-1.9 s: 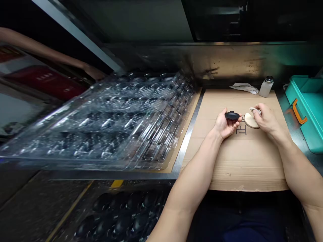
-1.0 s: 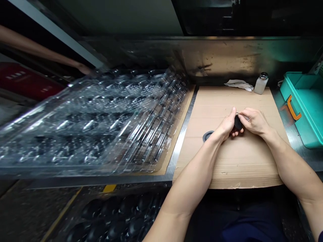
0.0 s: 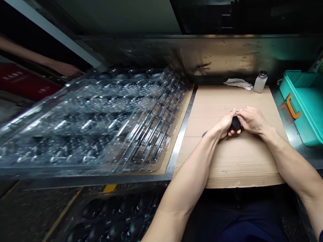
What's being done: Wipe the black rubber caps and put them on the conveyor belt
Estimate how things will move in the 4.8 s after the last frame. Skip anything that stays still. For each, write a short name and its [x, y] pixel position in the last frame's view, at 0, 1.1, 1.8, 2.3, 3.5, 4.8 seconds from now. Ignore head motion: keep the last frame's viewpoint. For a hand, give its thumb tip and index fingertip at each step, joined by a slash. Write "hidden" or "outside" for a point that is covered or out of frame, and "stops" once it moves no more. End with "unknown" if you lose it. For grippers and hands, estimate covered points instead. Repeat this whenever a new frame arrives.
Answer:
black rubber cap: [236, 124] [232, 118] [239, 124] [239, 126] [233, 119] hidden
cream half-round sponge: [245, 117] [245, 117] hidden hidden [244, 115] [239, 114]
small white wiping cloth: [240, 111] [252, 110] [241, 112] [241, 113] [271, 118] [271, 118]
left hand: [236, 107]/[241, 125] [229, 111]/[241, 117] [235, 107]/[244, 124] [239, 109]/[245, 126] [228, 111]/[242, 118] unknown
right hand: [238, 116]/[238, 121] [247, 107]/[245, 109] [242, 117]/[239, 121] [242, 118]/[241, 123] [243, 119]/[242, 113] [238, 119]/[238, 117]

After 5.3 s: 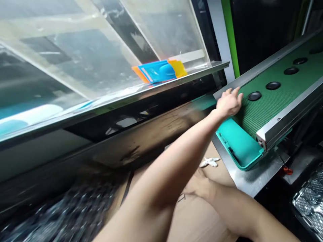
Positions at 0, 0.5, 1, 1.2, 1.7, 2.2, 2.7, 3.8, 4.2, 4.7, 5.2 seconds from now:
black rubber cap: [254, 96] [215, 121] [175, 177] [172, 175] [174, 178] [173, 175] [175, 177] [178, 187] [179, 190] stops
cream half-round sponge: [182, 170] [181, 167] [179, 164] [171, 182] [177, 176] [170, 177] [179, 166] hidden hidden hidden hidden
small white wiping cloth: [210, 162] [210, 162] [210, 162] [210, 162] [210, 162] [210, 162] [210, 162] [165, 184] [169, 184] stops
left hand: [244, 95]/[241, 91] [217, 118]/[217, 114] [171, 176]/[171, 174] [161, 177]/[173, 169] [165, 178]/[168, 174] [162, 178]/[170, 174] [164, 178]/[172, 172] [160, 175]/[180, 183] [168, 176]/[181, 191] [167, 181]/[183, 196] [169, 183]/[183, 195]
right hand: [180, 184]/[181, 181] [182, 182]/[180, 178] [178, 174]/[178, 164] [170, 189]/[166, 182] [175, 186]/[173, 179] [172, 189]/[166, 181] [174, 178]/[175, 170] [178, 179]/[181, 181] [181, 181]/[184, 184] [184, 184]/[186, 189] [185, 184]/[186, 189]

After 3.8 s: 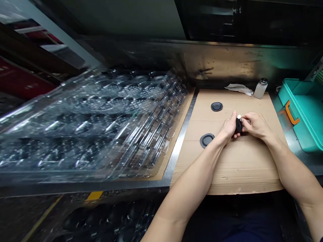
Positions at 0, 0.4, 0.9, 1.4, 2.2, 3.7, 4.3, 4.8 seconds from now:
black rubber cap: [238, 126] [239, 129] [241, 130] [241, 131] [228, 119] [233, 118] [230, 116] [230, 116]
cream half-round sponge: hidden hidden hidden hidden [244, 124] [240, 115] [246, 116] [249, 119]
small white wiping cloth: [239, 117] [241, 119] [244, 120] [244, 119] [264, 133] [266, 134] [264, 128] [263, 122]
left hand: [236, 108]/[243, 124] [242, 112]/[243, 130] [243, 116]/[244, 135] [245, 118]/[244, 134] [223, 114]/[235, 115] [229, 113]/[236, 111] [222, 109]/[235, 109] [223, 109]/[233, 109]
right hand: [243, 120]/[241, 123] [244, 123]/[242, 127] [246, 127]/[244, 132] [246, 127]/[244, 132] [257, 118]/[256, 120] [238, 122]/[237, 118] [245, 118]/[245, 116] [255, 116]/[258, 119]

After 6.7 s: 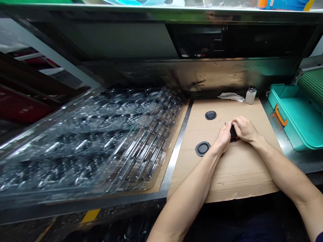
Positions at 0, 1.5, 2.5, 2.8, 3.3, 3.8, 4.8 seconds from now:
black rubber cap: [234, 132] [226, 124] [226, 125] [208, 119] [203, 149] [198, 155] hidden
left hand: [231, 120]/[236, 126] [234, 124]/[222, 110] [228, 117]/[228, 125] [212, 117]/[207, 115] [204, 143]/[199, 143] [203, 158]/[202, 148] outside
right hand: [234, 123]/[232, 125] [240, 123]/[240, 117] [239, 127]/[237, 121] [237, 126]/[235, 122] [237, 126]/[235, 124] [237, 127]/[236, 126] unknown

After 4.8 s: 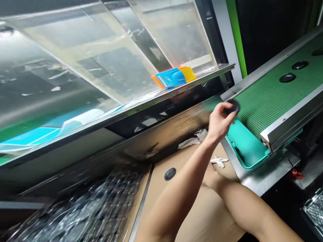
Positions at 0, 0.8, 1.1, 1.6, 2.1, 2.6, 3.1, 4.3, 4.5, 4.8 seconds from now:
black rubber cap: [232, 108] [178, 175] [179, 174] [184, 170] [183, 172] [175, 174] [182, 169] [188, 179] [184, 177] [183, 177]
cream half-round sponge: hidden [177, 173] [177, 170] [184, 164] [187, 166] [194, 167] hidden hidden hidden hidden
small white wiping cloth: [219, 161] [219, 161] [219, 161] [219, 161] [219, 161] [194, 165] [169, 180] [179, 171] [181, 170] [178, 173]
left hand: [235, 113]/[229, 108] [172, 167]/[182, 166] [176, 168]/[181, 163] [179, 169]/[183, 163] [176, 170]/[180, 164] [166, 171]/[173, 165] [175, 169]/[182, 160] [181, 167]/[190, 173] [178, 169]/[183, 171] [179, 170]/[185, 169]

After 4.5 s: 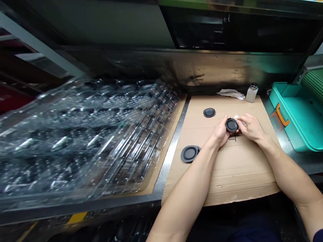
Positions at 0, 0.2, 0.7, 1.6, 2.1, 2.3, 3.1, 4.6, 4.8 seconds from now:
black rubber cap: [232, 125] [231, 125] [233, 129] [233, 130] [235, 132] [235, 132] hidden [231, 124] [230, 124]
small white wiping cloth: [236, 117] [237, 118] [236, 117] [237, 118] [237, 119] [238, 118] [238, 120] [240, 126] [242, 126]
left hand: [227, 116]/[235, 120] [227, 117]/[237, 119] [230, 114]/[236, 130] [231, 113]/[235, 130] [235, 117]/[235, 133] [235, 118]/[235, 132] unknown
right hand: [237, 120]/[234, 121] [238, 117]/[235, 118] [235, 122]/[233, 124] [237, 125]/[238, 129] [238, 126]/[240, 131] [238, 125]/[239, 130] [235, 125]/[236, 129] [240, 118]/[237, 120] [240, 117]/[238, 119]

